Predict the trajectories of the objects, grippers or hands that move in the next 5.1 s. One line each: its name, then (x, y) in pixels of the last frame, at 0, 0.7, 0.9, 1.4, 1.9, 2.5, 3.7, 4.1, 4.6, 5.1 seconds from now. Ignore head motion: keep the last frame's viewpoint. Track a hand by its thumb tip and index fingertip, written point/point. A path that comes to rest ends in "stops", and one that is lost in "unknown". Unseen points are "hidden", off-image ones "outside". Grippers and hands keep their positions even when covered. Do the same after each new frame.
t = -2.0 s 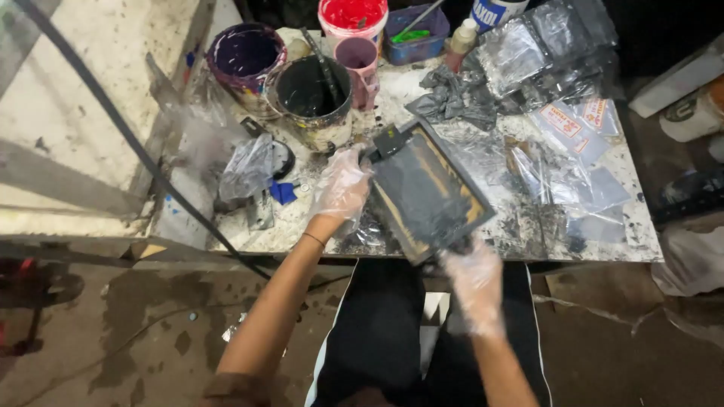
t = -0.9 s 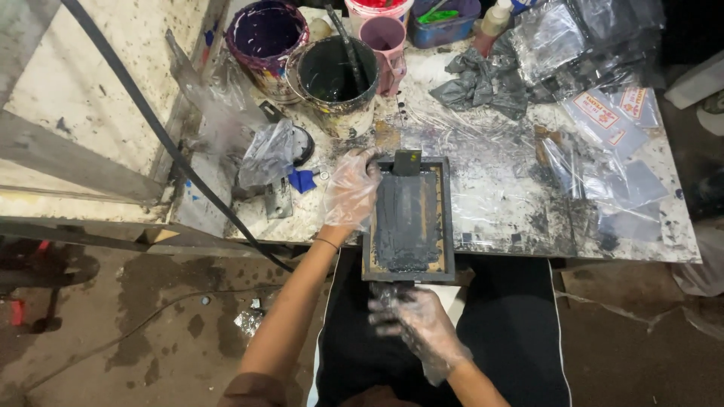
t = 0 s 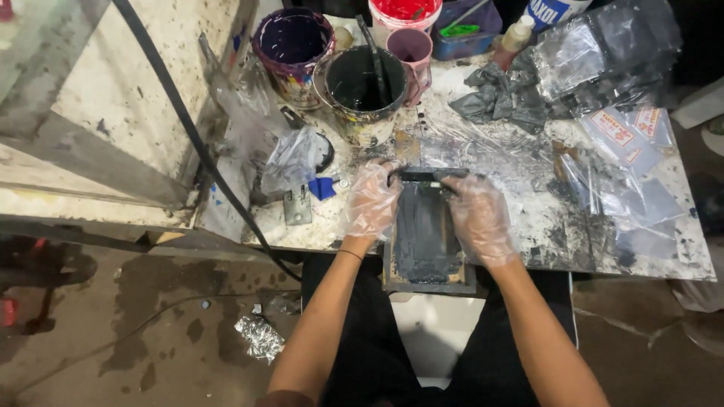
small black squeegee: (430, 184) (421, 189) (425, 198) (450, 264) (451, 208) (440, 224) (444, 263) (440, 190) (453, 262) (425, 220)
right hand: (452, 202)/(441, 184) (436, 197)/(425, 185) (431, 204)/(434, 199) (456, 272)/(444, 255) (448, 221)/(433, 204) (455, 231)/(450, 215) (463, 259)/(454, 248) (446, 190)/(440, 180) (458, 256)/(441, 243) (438, 219)/(420, 206)

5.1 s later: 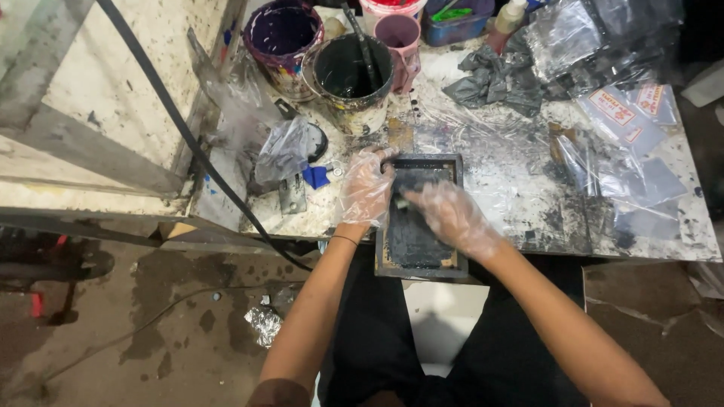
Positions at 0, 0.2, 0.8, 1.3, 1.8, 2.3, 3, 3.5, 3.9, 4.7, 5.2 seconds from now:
small black squeegee: (405, 200) (418, 239) (423, 189) (440, 205) (441, 240) (434, 238) (431, 248) (427, 212) (426, 177) (426, 246) (417, 166)
right hand: (432, 205)/(413, 192) (451, 239)/(430, 226) (438, 203)/(424, 192) (453, 216)/(447, 209) (451, 253)/(453, 251) (447, 251)/(428, 239) (438, 250)/(429, 240) (431, 217)/(426, 209) (429, 179)/(422, 167) (461, 250)/(440, 238) (440, 166)/(427, 151)

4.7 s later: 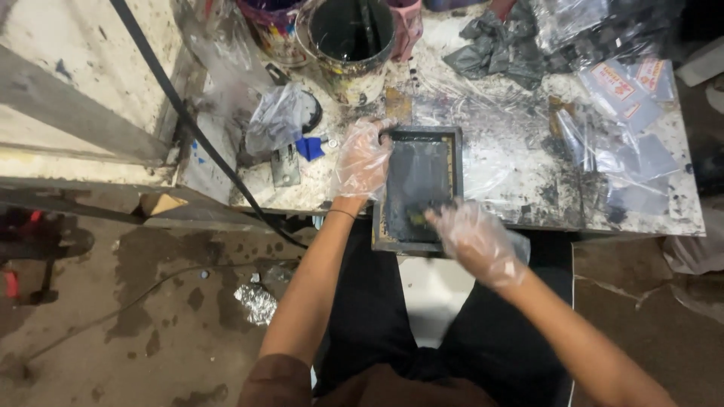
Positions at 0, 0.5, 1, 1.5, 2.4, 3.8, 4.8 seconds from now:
ink-stained screen printing frame: (419, 190) (421, 190) (416, 190) (420, 190) (422, 191) (424, 192) (459, 159)
small black squeegee: (423, 220) (418, 137) (484, 145) stops
left hand: (383, 139)/(395, 127) (382, 140)/(393, 128) (383, 135)/(391, 124) (383, 136)/(386, 123) (384, 135)/(390, 125) (384, 133)/(392, 125) (371, 102)/(357, 110)
right hand: (458, 225)/(437, 212) (441, 138)/(428, 122) (436, 268)/(432, 232) (434, 256)/(442, 237) (446, 260)/(445, 243) (455, 259)/(449, 239) (493, 216)/(484, 199)

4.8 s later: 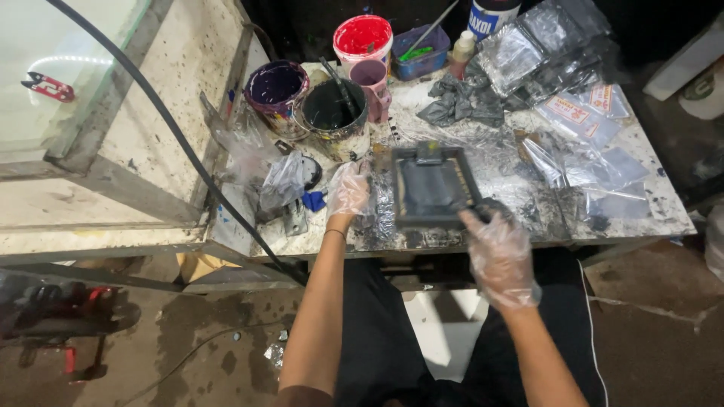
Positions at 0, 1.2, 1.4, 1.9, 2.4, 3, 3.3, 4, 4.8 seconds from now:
ink-stained screen printing frame: (436, 188) (452, 216) stops
small black squeegee: (429, 153) (429, 153) (429, 153) (429, 153) (429, 153) (429, 153) (429, 153) (429, 153) (449, 166)
left hand: (361, 155)/(351, 163) (367, 183)/(367, 179) (374, 178)/(374, 170) (368, 184)/(372, 179) (359, 170)/(369, 161) (352, 169)/(370, 164) (373, 165)/(377, 159) (431, 213)/(423, 172) (429, 210)/(424, 183)
right hand: (476, 234)/(462, 218) (487, 269)/(471, 256) (483, 271)/(469, 259) (491, 271)/(480, 259) (494, 272)/(481, 260) (489, 273)/(477, 262) (479, 276)/(473, 266) (477, 193)/(461, 161) (470, 179)/(461, 172)

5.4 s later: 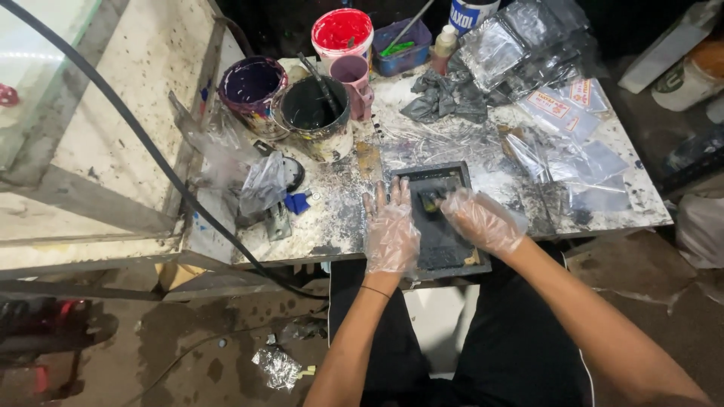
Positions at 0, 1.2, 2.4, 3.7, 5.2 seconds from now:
small black squeegee: (431, 202) (447, 209) (442, 227) (430, 200) (419, 167)
right hand: (449, 209)/(448, 203) (455, 220)/(444, 204) (470, 244)/(459, 233) (458, 221)/(444, 211) (452, 181)/(435, 159)

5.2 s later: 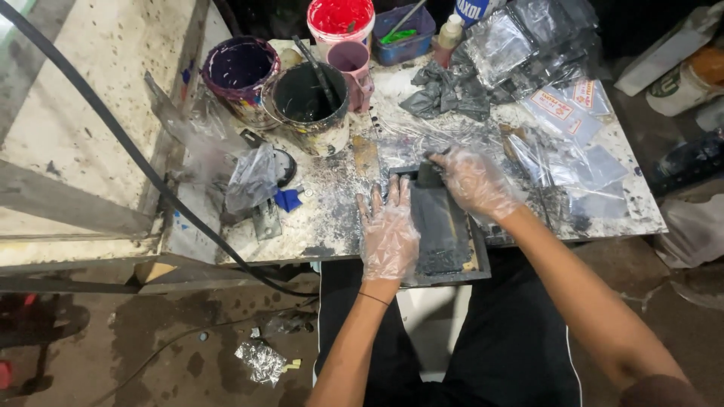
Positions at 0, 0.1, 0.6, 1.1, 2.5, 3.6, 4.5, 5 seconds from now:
ink-stained screen printing frame: (438, 225) (438, 225) (436, 226) (439, 227) (460, 194) (497, 225) stops
left hand: (403, 224)/(404, 179) (403, 225)/(404, 179) (406, 231)/(400, 180) (366, 226)/(351, 199) (373, 246)/(364, 219) (379, 245)/(365, 218) (380, 244)/(367, 217) (375, 238)/(361, 207)
right hand: (452, 182)/(436, 158) (455, 181)/(441, 154) (460, 299)/(456, 274) (471, 284)/(456, 280) (507, 239)/(491, 222) (527, 284)/(519, 277) (512, 283)/(522, 271) (536, 298)/(533, 258)

